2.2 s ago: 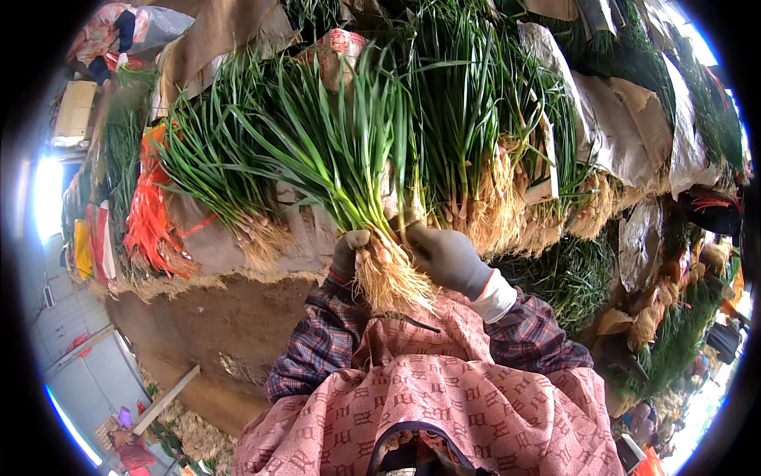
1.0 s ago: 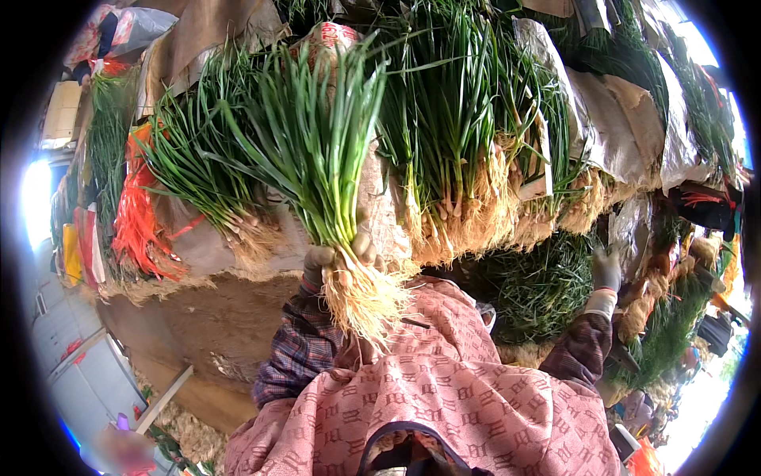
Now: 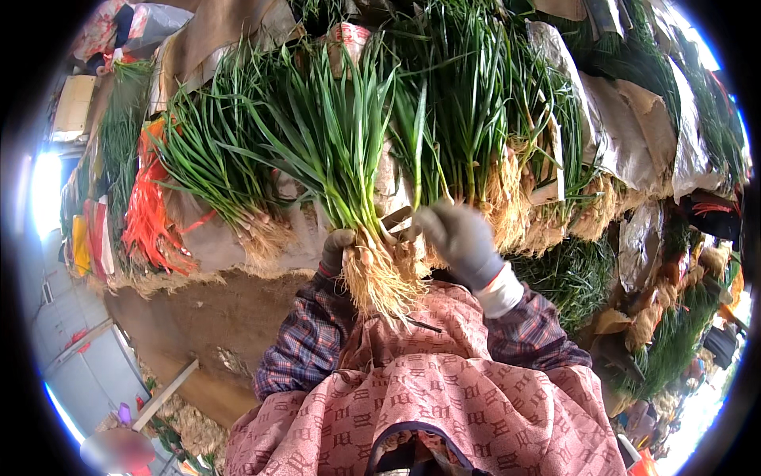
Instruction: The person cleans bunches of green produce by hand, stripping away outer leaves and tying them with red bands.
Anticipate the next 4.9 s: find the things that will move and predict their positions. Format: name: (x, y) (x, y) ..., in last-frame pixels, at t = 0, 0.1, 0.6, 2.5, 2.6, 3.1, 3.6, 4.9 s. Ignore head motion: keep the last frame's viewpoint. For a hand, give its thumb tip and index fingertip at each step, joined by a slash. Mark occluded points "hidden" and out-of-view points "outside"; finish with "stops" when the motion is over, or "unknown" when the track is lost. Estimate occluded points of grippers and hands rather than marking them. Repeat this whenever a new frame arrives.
large bunch of green garlic: (347, 184) (344, 188) (331, 185) (347, 178) (351, 170) (330, 174) (336, 186) (332, 191)
left hand: (351, 233)/(381, 214) (356, 231)/(381, 210) (327, 247)/(362, 216) (352, 239)/(383, 206) (354, 234)/(386, 200) (332, 236)/(363, 203) (340, 242)/(370, 214) (325, 245)/(357, 219)
right hand: (418, 214)/(433, 223) (425, 177)/(428, 192) (380, 171)/(398, 179) (614, 235)/(615, 236) (560, 208)/(564, 200) (503, 161)/(493, 157) (425, 187)/(436, 193) (435, 183)/(423, 186)

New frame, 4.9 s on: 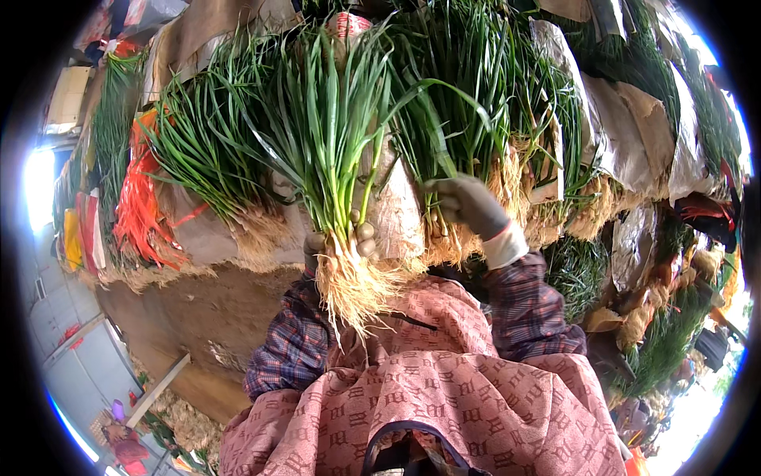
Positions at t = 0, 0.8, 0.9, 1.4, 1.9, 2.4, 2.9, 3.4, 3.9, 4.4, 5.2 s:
large bunch of green garlic: (333, 184) (321, 177) (334, 180) (306, 180) (340, 185) (359, 178) (344, 182) (328, 177) (340, 185) (343, 168) (328, 190)
left hand: (323, 240)/(358, 214) (319, 239)/(354, 200) (322, 238)/(359, 198) (290, 241)/(337, 191) (335, 235)/(371, 200) (347, 229)/(388, 208) (331, 238)/(371, 214) (318, 239)/(355, 212) (342, 238)/(373, 212) (348, 238)/(393, 203) (322, 254)/(363, 204)
right hand: (438, 180)/(425, 182) (424, 195)/(440, 200) (432, 192)/(442, 194) (426, 198)/(438, 193) (452, 181)/(437, 180) (485, 179)/(472, 181) (386, 175)/(378, 175) (585, 185)/(579, 176) (492, 200)/(492, 201) (381, 176)/(377, 182) (581, 203)/(578, 214)

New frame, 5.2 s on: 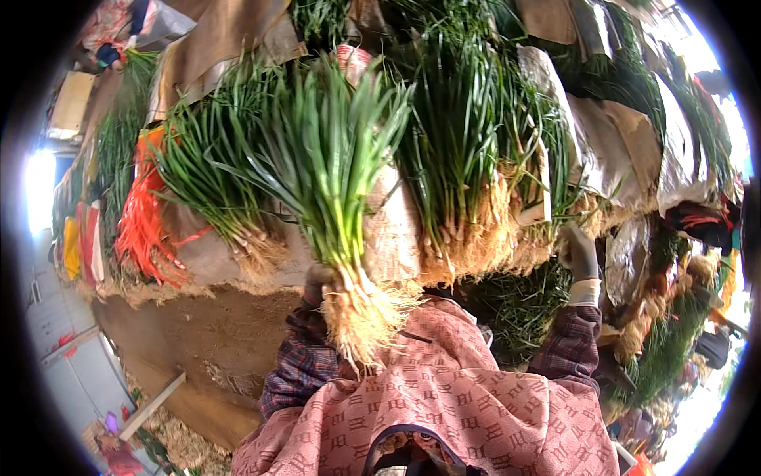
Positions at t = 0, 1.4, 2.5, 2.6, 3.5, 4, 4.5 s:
large bunch of green garlic: (337, 214) (366, 204) (216, 191) (217, 192) (222, 177) stops
small bunch of green garlic: hidden hidden hidden hidden (427, 185) (396, 217) (379, 202)
left hand: (327, 273)/(365, 228) (380, 241)/(406, 232) (246, 231)/(261, 228) (248, 229)/(264, 227) (342, 245)/(349, 241) (385, 250)/(399, 258) (355, 257)/(361, 268)
right hand: (568, 224)/(565, 235) (419, 229)/(418, 196) (436, 266)/(435, 275) (440, 267)/(437, 275) (425, 232)/(436, 236) (416, 207)/(392, 227) (524, 187)/(514, 198)

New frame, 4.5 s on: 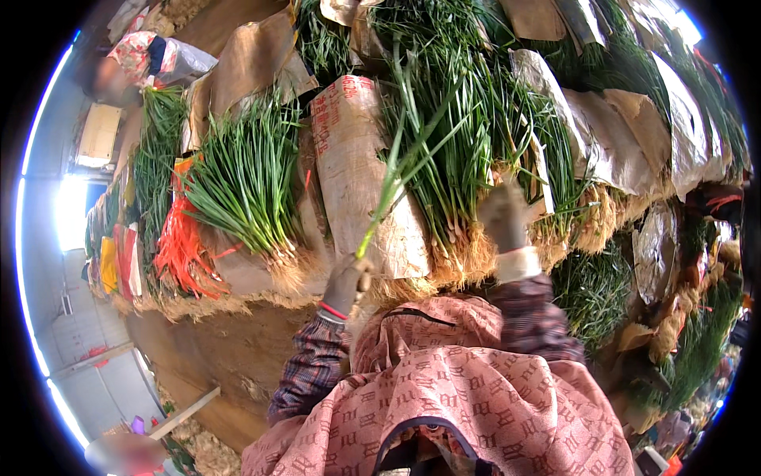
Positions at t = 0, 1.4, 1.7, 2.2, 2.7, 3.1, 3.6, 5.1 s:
small bunch of green garlic: (383, 208) (378, 203) (345, 201) (401, 216) (384, 215) (393, 211) (385, 218) (369, 224)
left hand: (365, 257)/(372, 268) (384, 238)/(385, 241) (370, 236)/(377, 232) (406, 247)/(421, 249) (399, 255)/(403, 257) (401, 247)/(414, 255) (392, 265)/(393, 270) (377, 252)/(392, 259)
right hand: (515, 180)/(507, 192) (433, 231)/(449, 229) (452, 195)/(457, 198) (417, 219)/(411, 221) (404, 211)/(405, 221) (426, 205)/(423, 220) (405, 207)/(406, 193) (410, 255)/(416, 265)

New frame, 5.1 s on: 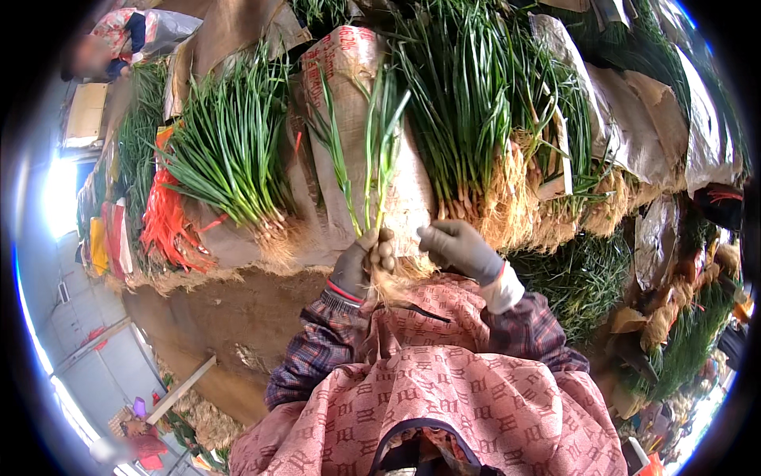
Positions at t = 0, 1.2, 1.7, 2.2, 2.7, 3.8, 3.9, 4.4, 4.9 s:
small bunch of green garlic: (366, 196) (352, 198) (336, 189) (300, 162) (351, 189) (366, 189) (374, 189) (383, 174) (310, 180)
left hand: (375, 228)/(393, 236) (376, 229)/(388, 242) (346, 224)/(364, 228) (314, 187)/(332, 183) (378, 209)/(392, 214) (401, 231)/(401, 234) (404, 233)/(400, 236) (399, 231)/(391, 229) (325, 219)/(341, 223)
right hand: (414, 234)/(420, 243) (385, 177)/(389, 188) (399, 164)/(411, 166) (463, 169)/(469, 174) (446, 164)/(444, 167) (446, 158)/(439, 164) (426, 162)/(430, 172) (417, 168)/(422, 180) (530, 133)/(517, 135)

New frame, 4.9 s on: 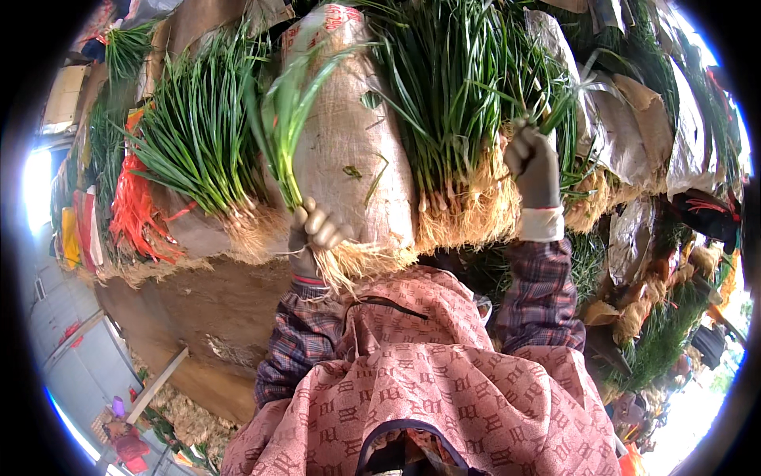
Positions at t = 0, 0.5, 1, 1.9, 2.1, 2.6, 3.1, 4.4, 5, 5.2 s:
small bunch of green garlic: (285, 167) (351, 175) (357, 175) (364, 178) (363, 176) (361, 169) (351, 174) (353, 178) (352, 173) (369, 179)
left hand: (301, 210)/(318, 215) (383, 203)/(394, 206) (371, 198)/(386, 208) (395, 223)/(395, 222) (391, 217)/(390, 217) (383, 207)/(384, 206) (370, 203)/(381, 212) (377, 225)/(382, 231) (381, 211)/(393, 208) (397, 216)/(404, 218)
right hand: (524, 128)/(509, 129) (433, 163)/(441, 170) (474, 135)/(459, 133) (415, 151)/(415, 159) (415, 156)/(419, 166) (454, 138)/(450, 137) (385, 186)/(378, 172) (473, 130)/(461, 132) (423, 155)/(421, 162) (398, 167)/(399, 172)

